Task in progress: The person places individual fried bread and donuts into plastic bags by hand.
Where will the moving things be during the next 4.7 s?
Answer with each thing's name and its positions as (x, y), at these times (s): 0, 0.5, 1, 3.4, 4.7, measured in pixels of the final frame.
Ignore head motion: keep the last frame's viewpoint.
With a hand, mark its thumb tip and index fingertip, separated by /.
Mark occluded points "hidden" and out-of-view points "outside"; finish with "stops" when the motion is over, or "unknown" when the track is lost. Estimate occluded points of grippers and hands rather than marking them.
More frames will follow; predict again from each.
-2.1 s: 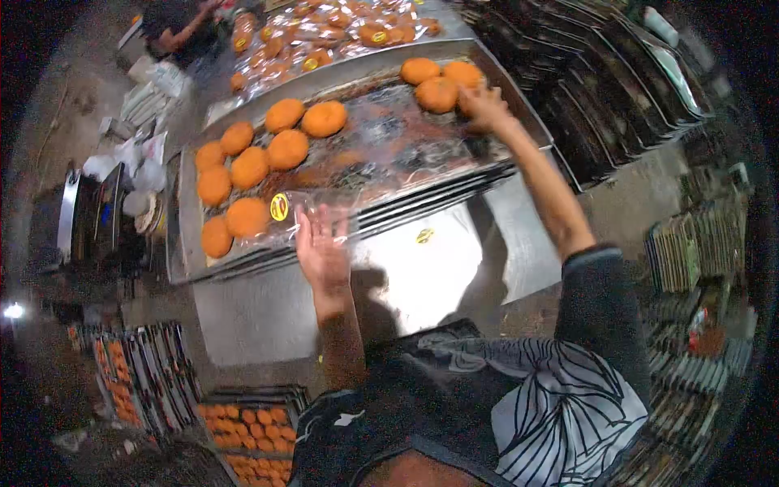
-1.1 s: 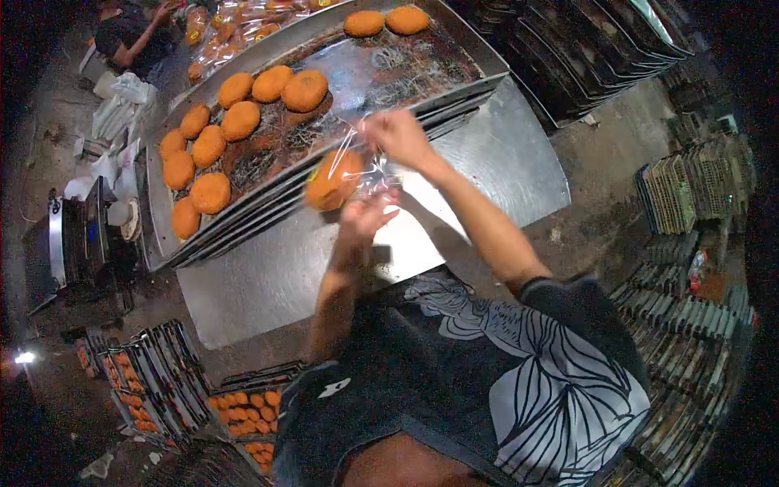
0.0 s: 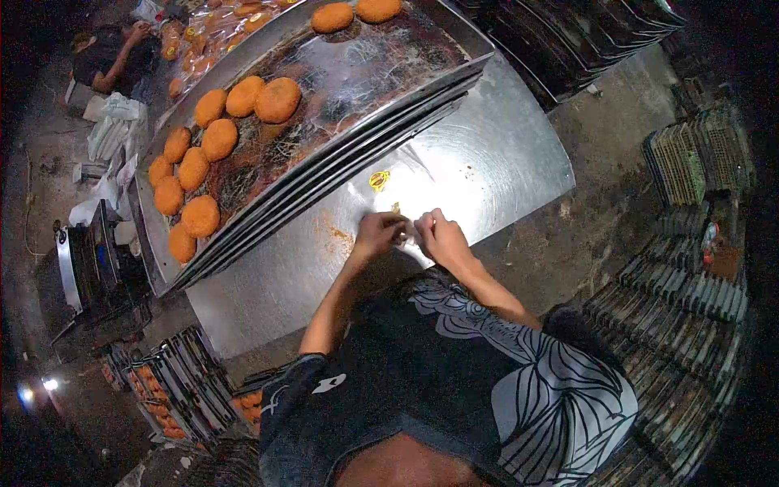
round fried bun: (245, 96) (245, 96) (245, 96) (245, 96) (264, 190)
clear plastic bag with yellow label: (404, 229) (383, 203) (336, 163) hidden hidden
clear plastic bag with yellow label: hidden hidden hidden (255, 177) (222, 190)
left hand: (404, 221)/(404, 219) (371, 208)/(369, 208) (380, 214)/(378, 200) (261, 217)/(258, 193) (246, 211)/(271, 181)
right hand: (423, 221)/(432, 223) (415, 231)/(411, 215) (403, 150)/(365, 137) (303, 179)/(275, 176) (277, 217)/(283, 150)

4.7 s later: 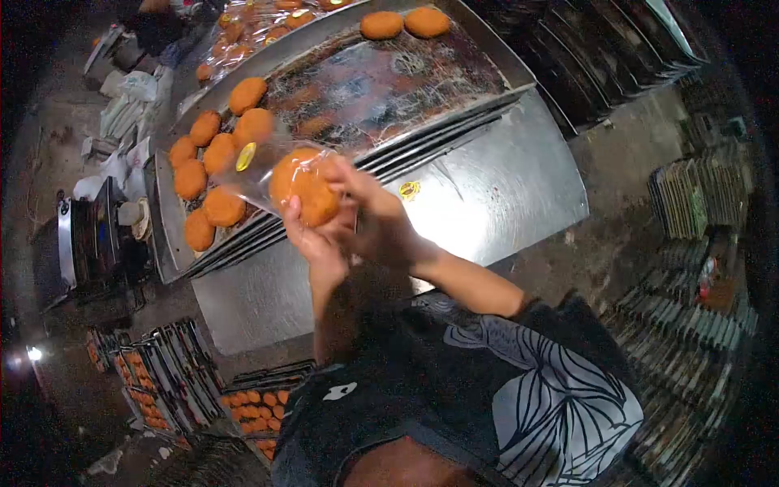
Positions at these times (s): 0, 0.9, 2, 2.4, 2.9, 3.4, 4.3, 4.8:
round fried bun: (426, 22) (426, 22) (426, 22) (400, 30) (289, 203) (332, 211) hidden hidden
clear plastic bag with yellow label: hidden (416, 236) (346, 130) (237, 222) (257, 213) (307, 191) hidden hidden
clear plastic bag with yellow label: hidden hidden hidden hidden hidden hidden (425, 236) (384, 273)
left hand: (302, 203)/(325, 176) (417, 237)/(415, 229) (342, 166)/(338, 153) (235, 220)/(232, 206) (245, 231)/(248, 205) (321, 221)/(340, 195) (430, 245)/(429, 246) (386, 247)/(385, 242)
right hand: (332, 213)/(357, 146) (433, 262)/(433, 256) (414, 141)/(377, 128) (392, 51)/(399, 30) (321, 220)/(289, 179) (354, 246)/(374, 182) (436, 255)/(443, 252) (395, 250)/(404, 247)

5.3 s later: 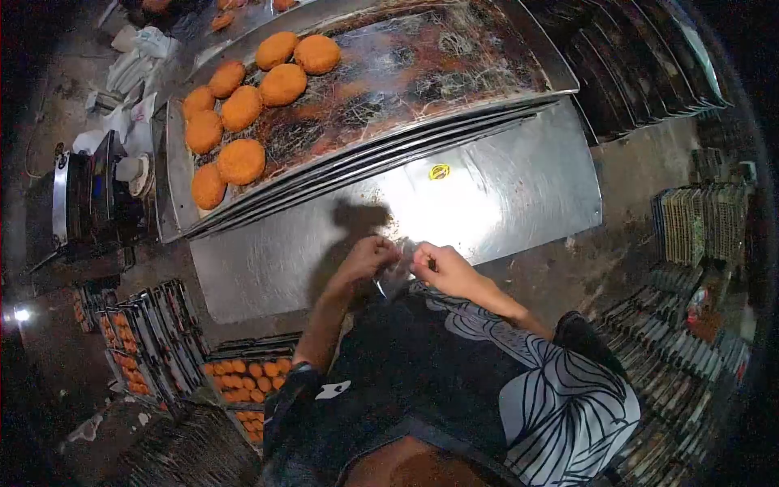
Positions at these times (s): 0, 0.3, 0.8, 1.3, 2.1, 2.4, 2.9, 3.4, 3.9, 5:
round fried bun: (198, 102) (198, 102) (198, 102) (198, 102) (198, 102) (198, 102) (203, 109) (327, 60) stops
round fried bun: (208, 185) (208, 185) (208, 185) (208, 185) (208, 185) (208, 185) (208, 185) (213, 179) (309, 197) hidden
clear plastic bag with yellow label: (397, 268) (419, 252) (414, 264) (424, 264) (419, 220) (275, 180) (187, 285) (169, 271) (259, 179) hidden
left hand: (396, 252)/(394, 252) (420, 239)/(417, 235) (428, 237)/(425, 239) (433, 232)/(432, 229) (425, 213)/(425, 206) (269, 212)/(276, 184) (186, 283)/(181, 269) (169, 280)/(164, 256) (267, 194)/(276, 159) (472, 221)/(469, 219)
right hand: (413, 264)/(422, 263) (429, 244)/(439, 248) (435, 246)/(444, 243) (438, 253)/(441, 243) (437, 207)/(427, 194) (312, 162)/(287, 156) (198, 127)/(197, 105) (231, 182)/(198, 177) (312, 219)/(313, 149) (476, 227)/(477, 228)

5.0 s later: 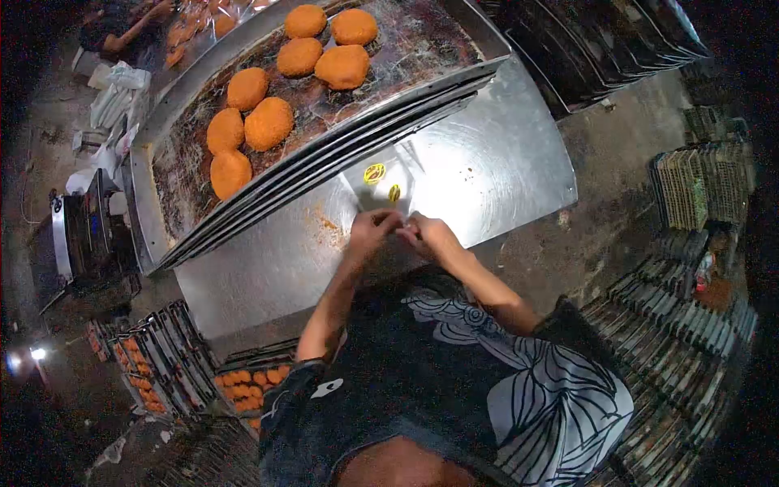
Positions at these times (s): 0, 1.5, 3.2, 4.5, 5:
round fried bun: (269, 123) (269, 123) (269, 123) (269, 123) (229, 146)
clear plastic bag with yellow label: (392, 205) (303, 214) hidden hidden hidden
clear plastic bag with yellow label: hidden hidden (379, 219) (266, 163) (169, 238)
left hand: (402, 223)/(401, 220) (350, 242)/(345, 225) (385, 220)/(385, 218) (276, 212)/(274, 201) (166, 243)/(165, 228)
right hand: (409, 228)/(412, 229) (353, 196)/(332, 183) (391, 244)/(394, 239) (301, 173)/(273, 165) (227, 175)/(228, 137)

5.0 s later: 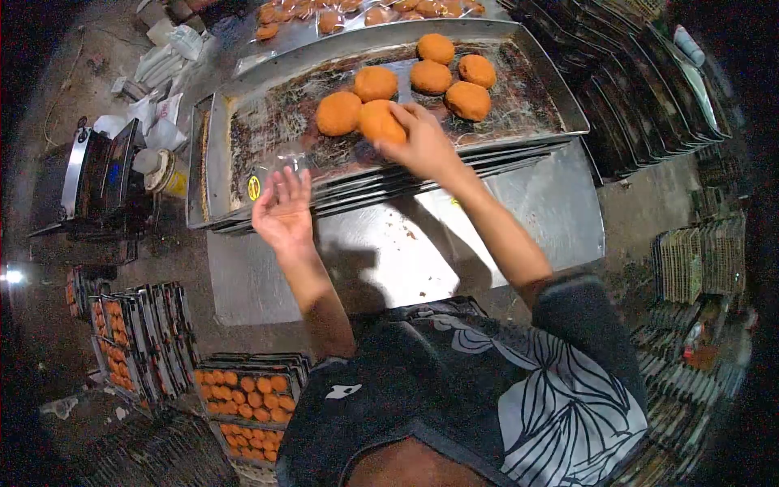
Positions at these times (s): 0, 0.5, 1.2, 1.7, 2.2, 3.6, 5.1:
round fried bun: (467, 101) (467, 101) (467, 101) (467, 101) (467, 101) (415, 170) hidden
round fried bun: (381, 123) (412, 163) hidden hidden hidden hidden hidden
clear plastic bag with yellow label: (275, 186) (375, 140) hidden hidden hidden hidden hidden
clear plastic bag with yellow label: hidden hidden (451, 219) (476, 215) (499, 203) (412, 136) hidden
left hand: (273, 189)/(270, 175) (393, 168)/(373, 140) (460, 252)/(458, 238) (478, 237)/(480, 233) (509, 241)/(507, 237) (429, 170)/(441, 142) (485, 231)/(485, 224)
right hand: (379, 147)/(391, 114) (415, 195)/(476, 121) (480, 101)/(489, 75) (473, 252)/(474, 248) (526, 202)/(504, 194) (452, 161)/(483, 125) (500, 204)/(481, 196)

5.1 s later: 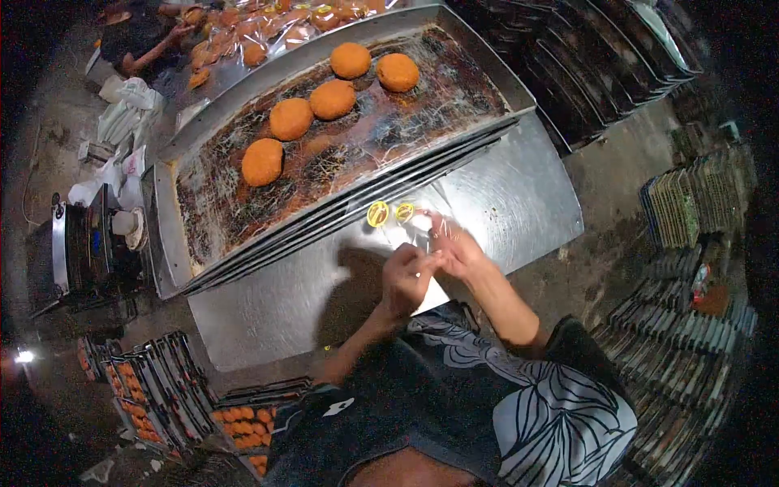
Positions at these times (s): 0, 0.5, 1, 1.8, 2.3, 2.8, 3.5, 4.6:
round fried bun: (397, 72) (397, 72) (397, 72) (397, 72) (397, 72) (397, 72) (287, 199) hidden
round fried bun: (332, 99) (333, 96) (300, 192) (345, 62) hidden hidden hidden hidden
clear plastic bag with yellow label: (404, 226) (238, 237) (241, 210) (350, 66) hidden hidden hidden hidden
clear plastic bag with yellow label: hidden hidden hidden hidden (414, 233) (378, 164) (253, 212) hidden
left hand: (424, 254)/(422, 247) (215, 235)/(222, 224) (245, 214)/(246, 196) (437, 261)/(427, 239) (425, 251)/(427, 250) (377, 205)/(375, 193) (246, 224)/(257, 197) (424, 259)/(423, 255)
right hand: (434, 222)/(415, 215) (320, 113)/(316, 86) (303, 234)/(292, 224) (346, 63)/(356, 44) (424, 260)/(427, 256) (427, 175)/(386, 170) (316, 226)/(291, 176) (423, 268)/(425, 261)

